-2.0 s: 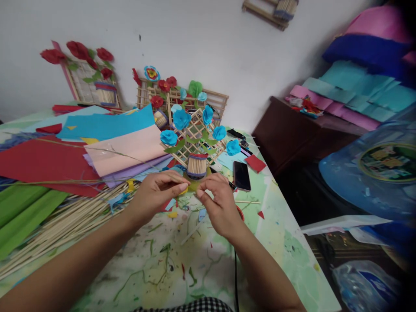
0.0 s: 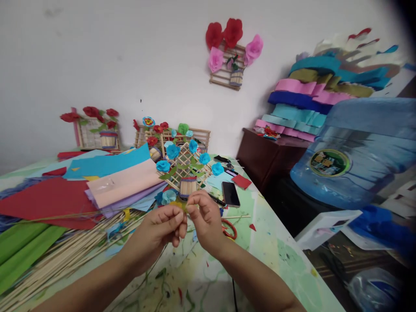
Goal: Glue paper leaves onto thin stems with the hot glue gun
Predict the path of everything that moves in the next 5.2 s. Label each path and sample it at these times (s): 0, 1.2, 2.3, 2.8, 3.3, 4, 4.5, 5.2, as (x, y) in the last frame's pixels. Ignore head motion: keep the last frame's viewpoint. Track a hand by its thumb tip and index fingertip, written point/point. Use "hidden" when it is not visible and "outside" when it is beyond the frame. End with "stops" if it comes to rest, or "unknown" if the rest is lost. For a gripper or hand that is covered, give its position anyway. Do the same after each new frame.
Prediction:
thin green wire stem: (185, 211) (167, 200) (162, 188) (158, 185) (162, 189) (174, 187) (177, 210) (175, 233)
left hand: (187, 212)/(183, 225) (166, 173)/(168, 173) (139, 164)/(133, 165) (135, 159)/(127, 161) (142, 160)/(140, 163) (157, 169)/(158, 171) unknown
right hand: (190, 204)/(189, 210) (166, 223)/(171, 225) (195, 187)/(183, 207) (183, 210)/(178, 217) (183, 211)/(182, 218) (188, 198)/(187, 198) (184, 212)/(186, 213) (198, 224)/(182, 230)

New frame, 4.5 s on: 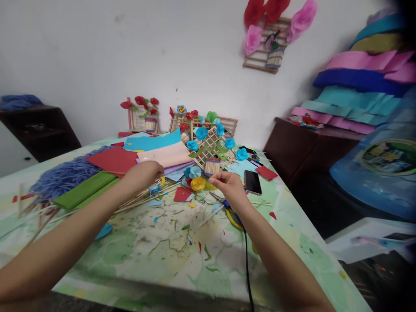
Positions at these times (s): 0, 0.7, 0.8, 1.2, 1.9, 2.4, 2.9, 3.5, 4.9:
thin green wire stem: (203, 178) (200, 196) (201, 197) (199, 199) (199, 201) (197, 196) (204, 211) (204, 212) (201, 199)
right hand: (209, 179)/(210, 182) (219, 193)/(206, 195) (220, 193)/(205, 196) (216, 199)/(201, 198) (198, 225)/(197, 200) (222, 194)/(203, 199) (206, 209)/(206, 213) (205, 210)/(205, 215) (210, 206)/(212, 206)

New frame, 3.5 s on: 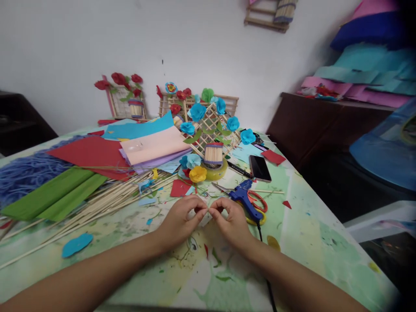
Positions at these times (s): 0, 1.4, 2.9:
thin green wire stem: (209, 211) (203, 193) (198, 198)
left hand: (206, 210)/(206, 215) (192, 195)/(190, 201) (193, 184)/(195, 185)
right hand: (210, 208)/(211, 214) (215, 200)/(216, 199) (208, 211)/(209, 219)

